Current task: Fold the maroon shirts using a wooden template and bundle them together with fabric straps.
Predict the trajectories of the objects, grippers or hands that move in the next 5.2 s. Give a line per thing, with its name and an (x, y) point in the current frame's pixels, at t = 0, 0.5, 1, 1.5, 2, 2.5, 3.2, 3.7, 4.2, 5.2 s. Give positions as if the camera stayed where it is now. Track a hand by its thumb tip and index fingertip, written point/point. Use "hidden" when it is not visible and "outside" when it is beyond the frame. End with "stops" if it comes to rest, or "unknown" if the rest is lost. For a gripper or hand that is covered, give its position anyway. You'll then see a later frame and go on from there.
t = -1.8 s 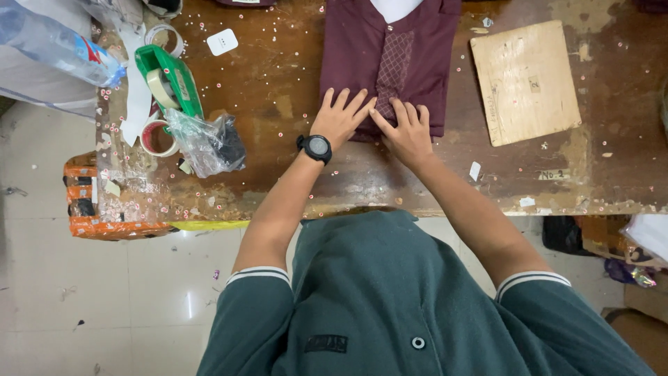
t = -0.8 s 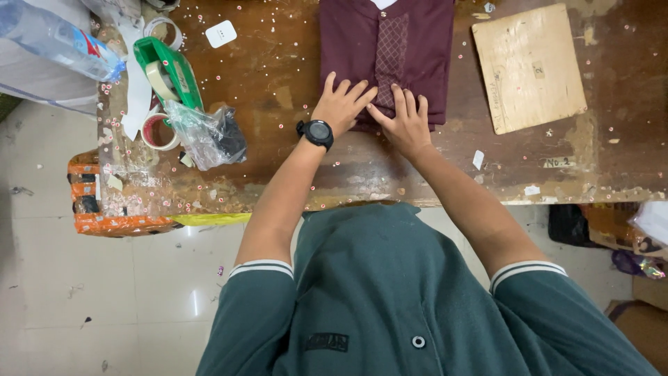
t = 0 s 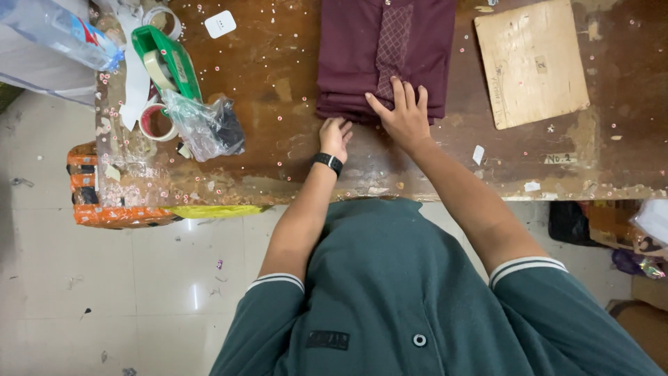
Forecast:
stack of folded maroon shirts: (386, 48) (386, 48) (386, 48) (386, 48) (386, 48) (386, 48) (386, 55) outside outside outside
left hand: (345, 117)/(342, 116) (335, 117)/(335, 109) (331, 117)/(336, 107) (330, 108)/(337, 110) (329, 110)/(334, 110) (299, 87)/(311, 96) (349, 39)/(335, 57) outside outside (376, 209)/(373, 185)
right hand: (385, 105)/(368, 92) (384, 105)/(366, 92) (383, 104)/(366, 92) (383, 104)/(365, 91) (382, 102)/(366, 89) (374, 119)/(378, 86) (416, 37)/(424, 53) outside outside (392, 221)/(388, 191)

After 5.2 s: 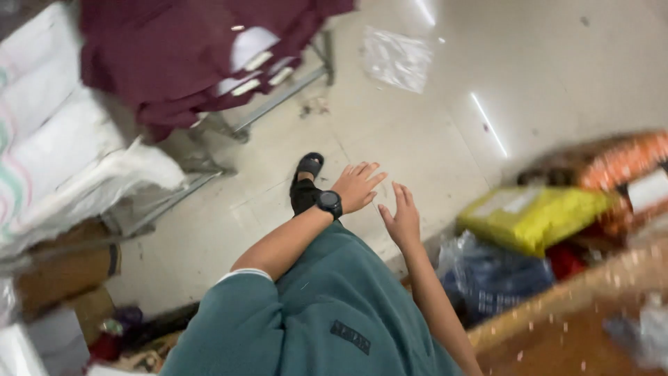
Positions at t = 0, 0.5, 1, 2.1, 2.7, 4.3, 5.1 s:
maroon shirt: (198, 47) (198, 47) (305, 208) (580, 318) (465, 163) (454, 180) (474, 204)
wooden template board: (547, 193) (547, 193) (547, 193) (547, 193) (547, 193) hidden (383, 124)
left hand: (374, 194)/(386, 174) (347, 209)/(355, 202) (330, 316)/(336, 310) (461, 259)/(460, 260) (380, 143)/(384, 126) (433, 150)/(439, 139) (337, 118)/(336, 109)
right hand: (380, 206)/(394, 183) (432, 202)/(439, 185) (472, 246)/(487, 227) outside (483, 142)/(498, 127) unknown

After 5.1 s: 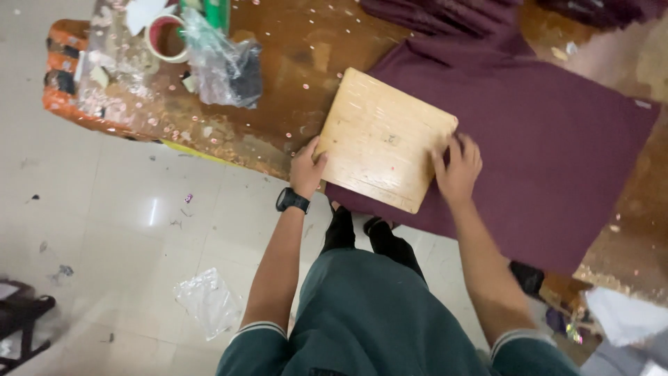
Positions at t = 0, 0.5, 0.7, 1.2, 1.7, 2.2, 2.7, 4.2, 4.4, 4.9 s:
maroon shirt: (506, 151) (506, 151) (506, 151) (491, 203) (500, 160) (494, 150) (482, 160) (478, 179) stops
wooden template board: (385, 140) (338, 135) stops
left hand: (326, 154)/(318, 137) (316, 161)/(305, 151) (322, 203)/(315, 187) (344, 270)/(338, 267) (397, 146)/(392, 129) (426, 178)/(427, 161) (454, 51)/(435, 24) (381, 166)/(372, 164) (373, 174)/(367, 171) (421, 190)/(427, 171)
right hand: (439, 155)/(451, 138) (488, 265)/(490, 267) (486, 247)/(469, 241) (537, 312)/(536, 306) (558, 240)/(576, 239) (562, 236)/(585, 238) (616, 122)/(628, 101) (447, 175)/(452, 160) (447, 182)/(448, 174) (447, 183)/(446, 178)

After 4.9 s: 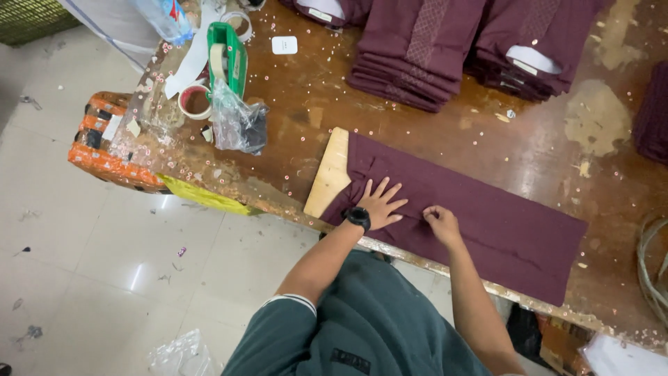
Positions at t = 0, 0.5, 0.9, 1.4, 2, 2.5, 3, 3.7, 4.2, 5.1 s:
maroon shirt: (454, 217) (455, 215) (457, 214) (458, 216) (457, 213) (458, 213) (450, 213) (444, 220) (443, 219) (440, 214)
left hand: (402, 214)/(406, 199) (399, 216)/(405, 198) (399, 218)/(406, 199) (399, 218)/(406, 200) (408, 209)/(413, 193) (405, 212)/(415, 198) (499, 242)/(497, 232) (546, 260)/(549, 258) (545, 261)/(546, 261) (549, 307)/(560, 282)
right hand: (426, 214)/(424, 210) (425, 213)/(424, 212) (426, 213)/(425, 213) (427, 214)/(425, 213) (413, 210)/(419, 193) (448, 225)/(455, 210) (576, 247)/(583, 245) (565, 238)/(567, 220) (568, 242)/(568, 221) (561, 235)/(560, 216)

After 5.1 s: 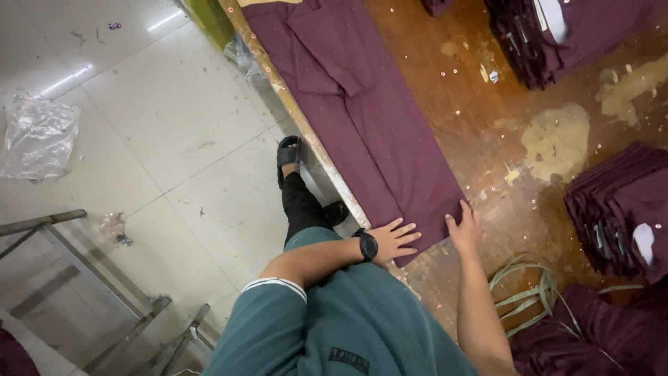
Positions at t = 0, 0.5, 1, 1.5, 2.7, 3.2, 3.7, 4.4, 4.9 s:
maroon shirt: (365, 125) (365, 126) (365, 126) (359, 117) (311, 12) outside outside outside (357, 33)
wooden template board: (266, 2) hidden hidden hidden outside outside (322, 76) (349, 113) (454, 163)
left hand: (391, 267)/(416, 251) (393, 259)/(417, 250) (394, 258)/(417, 250) (377, 185)/(377, 185) (261, 13)/(261, 31) outside (264, 31)/(275, 26) (285, 16)/(278, 19) (340, 96)/(334, 105)
right hand: (449, 215)/(462, 201) (450, 215)/(463, 201) (452, 212)/(467, 200) (444, 149)/(447, 141) outside outside (384, 49)/(385, 31) (357, 123)/(352, 130) (456, 203)/(466, 204)

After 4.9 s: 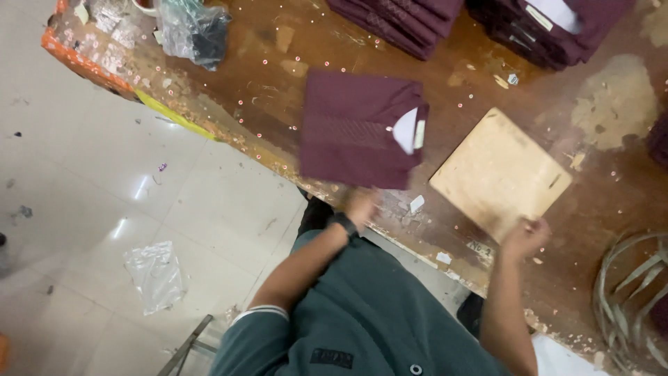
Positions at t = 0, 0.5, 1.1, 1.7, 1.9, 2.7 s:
stack of folded maroon shirts: (397, 19) (397, 19) (397, 19) (397, 19) (379, 41) (362, 92)
maroon shirt: (360, 129) (386, 159) outside outside outside (369, 36)
wooden template board: (500, 175) (514, 172) stops
left hand: (372, 190)/(370, 195) (359, 136)/(343, 122) outside outside outside (337, 12)/(326, 22)
right hand: (522, 221)/(533, 218) (407, 181)/(414, 185) outside outside outside (394, 45)/(398, 74)

